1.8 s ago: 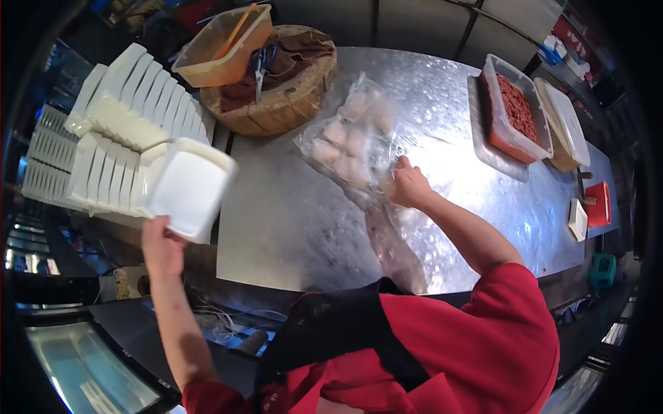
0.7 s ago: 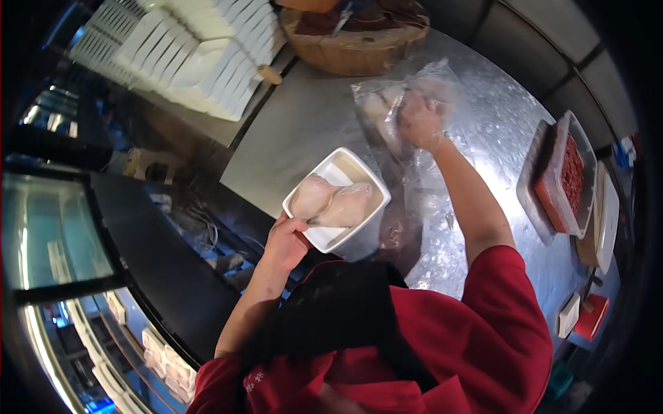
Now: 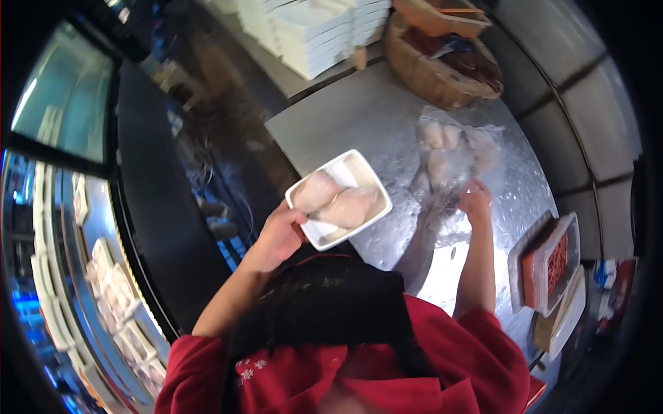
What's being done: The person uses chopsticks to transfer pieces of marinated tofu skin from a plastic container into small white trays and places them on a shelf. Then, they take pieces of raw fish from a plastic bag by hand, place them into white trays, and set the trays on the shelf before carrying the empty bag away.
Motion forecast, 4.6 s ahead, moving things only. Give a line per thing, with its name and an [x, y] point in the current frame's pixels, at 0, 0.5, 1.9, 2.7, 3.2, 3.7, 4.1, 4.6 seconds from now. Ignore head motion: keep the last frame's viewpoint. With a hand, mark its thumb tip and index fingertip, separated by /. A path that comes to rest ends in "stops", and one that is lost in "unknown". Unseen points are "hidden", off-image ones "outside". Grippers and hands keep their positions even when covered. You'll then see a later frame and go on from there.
clear plastic bag: [458, 160] [418, 219] [458, 166] [442, 159] [475, 179] [483, 186] [451, 196] [468, 175]
small white tray: [339, 200] [287, 211] [102, 236] hidden hidden hidden hidden hidden
small white tray: [309, 14] [309, 14] [309, 14] [308, 24] [394, 167] [398, 209] [336, 202] [118, 244]
raw fish pieces: [336, 201] [277, 212] hidden hidden hidden hidden hidden hidden
raw fish pieces: hidden hidden hidden hidden [454, 213] [404, 208] [345, 209] [125, 231]
left hand: [304, 222]/[313, 191] [264, 237]/[265, 201] [97, 236]/[96, 231] [288, 26]/[289, 34] [366, 161]/[371, 147] [379, 214]/[390, 187] [296, 224]/[309, 183] [114, 285]/[111, 259]
right hand: [467, 187]/[470, 179] [282, 196]/[270, 164] [467, 185]/[471, 169] [449, 154]/[465, 142] [466, 233]/[463, 206] [420, 227]/[432, 177] [479, 234]/[478, 234] [454, 209]/[465, 203]

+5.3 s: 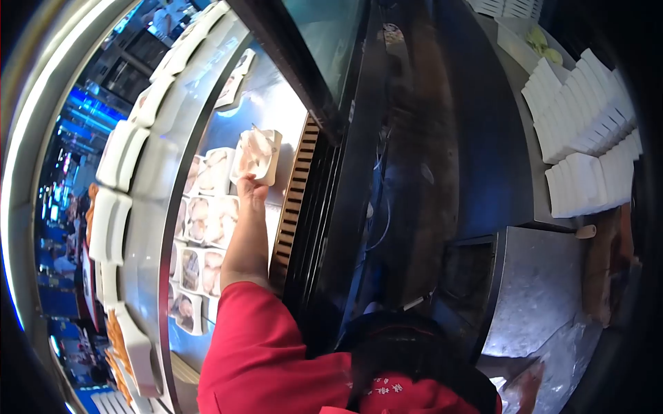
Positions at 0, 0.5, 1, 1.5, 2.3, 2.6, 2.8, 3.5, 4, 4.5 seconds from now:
clear plastic bag: [554, 367] [558, 362] [555, 360] [564, 383] [540, 365] [546, 365] [550, 357] [550, 357] [550, 357] [513, 387]
small white tray: [257, 157] [254, 163] hidden hidden hidden [252, 173] [252, 173] [252, 173] [252, 173] hidden
small white tray: [585, 181] [585, 181] [585, 181] [591, 221] [524, 351] [497, 336] [474, 328] [343, 321] [253, 233] hidden
raw fish pieces: hidden hidden [513, 377] outside [517, 340] [486, 323] [458, 319] [335, 304] [252, 226] hidden
left hand: [253, 174]/[254, 166] [243, 171]/[241, 170] [565, 164]/[563, 150] [585, 210]/[587, 199] [508, 358]/[526, 334] [461, 353]/[484, 318] [435, 350]/[449, 313] [308, 345]/[313, 300] [237, 255]/[241, 250] [476, 199]/[481, 179]
right hand: [527, 373]/[542, 360] [526, 372]/[536, 366] [528, 376]/[543, 376] outside/[545, 413] [508, 401]/[525, 387] [512, 394]/[520, 385] [533, 398]/[537, 390] [540, 350]/[553, 335] [547, 377]/[565, 378] [496, 408]/[499, 404]

